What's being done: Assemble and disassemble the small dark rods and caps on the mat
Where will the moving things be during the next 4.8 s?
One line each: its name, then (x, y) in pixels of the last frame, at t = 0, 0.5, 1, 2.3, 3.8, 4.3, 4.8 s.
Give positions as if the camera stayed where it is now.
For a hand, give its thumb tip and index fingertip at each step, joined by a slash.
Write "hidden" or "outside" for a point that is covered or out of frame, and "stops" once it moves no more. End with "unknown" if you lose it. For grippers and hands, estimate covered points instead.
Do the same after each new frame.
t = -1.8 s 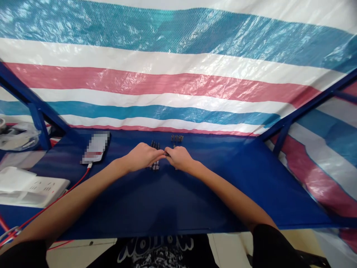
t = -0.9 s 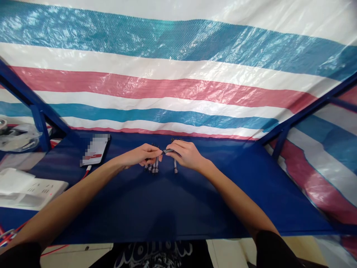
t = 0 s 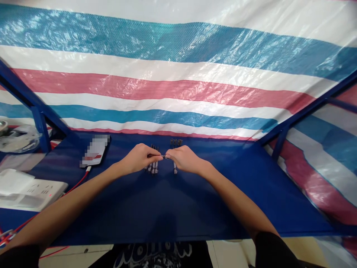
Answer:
dark pen with clear barrel: (158, 156) (159, 159) (159, 160) (161, 149) (162, 147) (160, 152) (160, 156)
left hand: (163, 157)/(160, 161) (161, 163)/(159, 162) (160, 162)/(157, 161) (160, 146)/(159, 156) (153, 145)/(151, 154) (152, 155)/(150, 159) (158, 161)/(153, 166)
right hand: (168, 156)/(171, 161) (164, 158)/(174, 166) (163, 156)/(165, 167) (168, 150)/(170, 154) (169, 150)/(173, 149) (167, 155)/(174, 157) (166, 156)/(169, 157)

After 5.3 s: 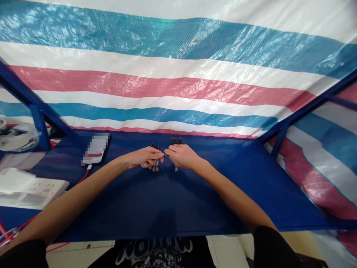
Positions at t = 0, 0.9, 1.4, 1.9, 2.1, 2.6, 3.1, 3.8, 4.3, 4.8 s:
left hand: (165, 153)/(161, 161) (159, 157)/(155, 163) (158, 153)/(158, 155) (156, 153)/(157, 153) (159, 152)/(155, 157) (159, 156)/(151, 163) (160, 155)/(152, 163) (159, 155)/(153, 163) (160, 154)/(152, 162) (157, 156)/(154, 159)
right hand: (168, 154)/(169, 155) (164, 158)/(170, 158) (166, 153)/(171, 161) (163, 151)/(171, 163) (163, 152)/(163, 155) (162, 160)/(163, 158) stops

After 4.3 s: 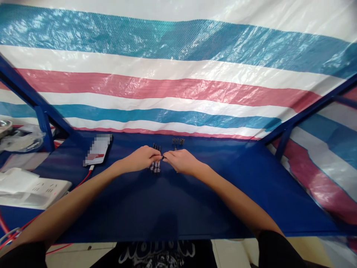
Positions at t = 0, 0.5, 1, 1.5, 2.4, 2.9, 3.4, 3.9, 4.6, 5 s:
small dark pen cap: hidden hidden (171, 164) hidden hidden hidden hidden (168, 157) hidden hidden
left hand: (162, 156)/(154, 164) (158, 158)/(155, 161) (158, 159)/(157, 159) (157, 155)/(153, 158) (157, 156)/(155, 159) (159, 157)/(156, 158) stops
right hand: (164, 160)/(167, 160) (162, 161)/(166, 160) (163, 158)/(172, 166) (161, 159)/(165, 159) (163, 159)/(167, 158) (164, 159)/(176, 165) (165, 156)/(167, 158) (163, 159)/(172, 164) (165, 156)/(172, 163) (165, 156)/(167, 154)

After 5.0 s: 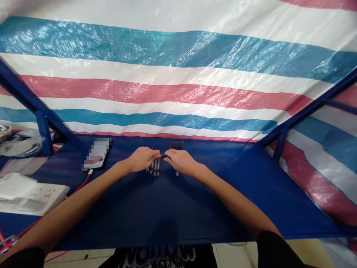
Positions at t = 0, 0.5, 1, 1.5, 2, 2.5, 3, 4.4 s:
dark pen with clear barrel: (156, 155) (155, 156) (156, 158) (156, 155) (155, 154) (152, 155) (154, 151) (144, 156)
small dark pen cap: hidden (168, 159) (168, 157) (169, 155) (168, 156) (169, 160) (172, 154) (185, 143)
left hand: (159, 154)/(154, 159) (158, 157)/(155, 157) (158, 159)/(157, 158) (159, 155)/(155, 159) (157, 155)/(153, 156) (155, 156)/(154, 155) (156, 152)/(155, 151) (148, 154)/(143, 156)
right hand: (165, 158)/(167, 157) (162, 162)/(171, 166) (166, 160)/(179, 165) (165, 159)/(168, 159) (165, 157)/(170, 164) (166, 157)/(175, 166) (170, 150)/(176, 160) (185, 144)/(182, 140)

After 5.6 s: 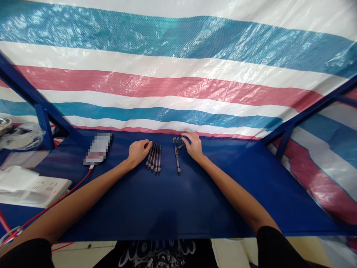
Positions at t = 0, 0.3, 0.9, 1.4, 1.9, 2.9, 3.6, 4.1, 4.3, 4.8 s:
small dark pen cap: (181, 147) (181, 147) (181, 147) (181, 147) (188, 138) (185, 142) hidden hidden hidden hidden
right hand: (184, 137)/(181, 136) (182, 138)/(179, 137) (183, 140)/(180, 139) (183, 147)/(178, 146) (187, 140)/(186, 139) (185, 141)/(185, 143) (181, 144)/(184, 145) (183, 142)/(186, 141) (184, 140)/(185, 139) (184, 139)/(180, 138)

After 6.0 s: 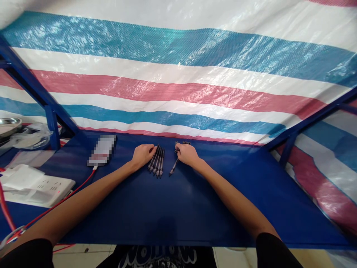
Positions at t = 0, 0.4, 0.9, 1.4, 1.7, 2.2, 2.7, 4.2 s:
dark pen with clear barrel: (175, 165) (173, 163) (174, 161) (174, 161) (174, 161) (174, 161) (173, 162) (166, 156)
small dark pen cap: (177, 149) (179, 150) (180, 139) (183, 140) (182, 143) stops
left hand: (157, 147)/(152, 154) (156, 147)/(152, 154) (156, 147)/(151, 154) (156, 147)/(151, 154) (157, 147)/(152, 154) (156, 147)/(152, 154) (157, 147)/(152, 154) (162, 157)/(164, 154)
right hand: (180, 151)/(176, 149) (180, 153)/(179, 152) (182, 140)/(177, 138) (183, 139)/(179, 137) (181, 142)/(179, 141) (181, 143)/(178, 142) (182, 154)/(176, 154) (172, 157)/(169, 155)

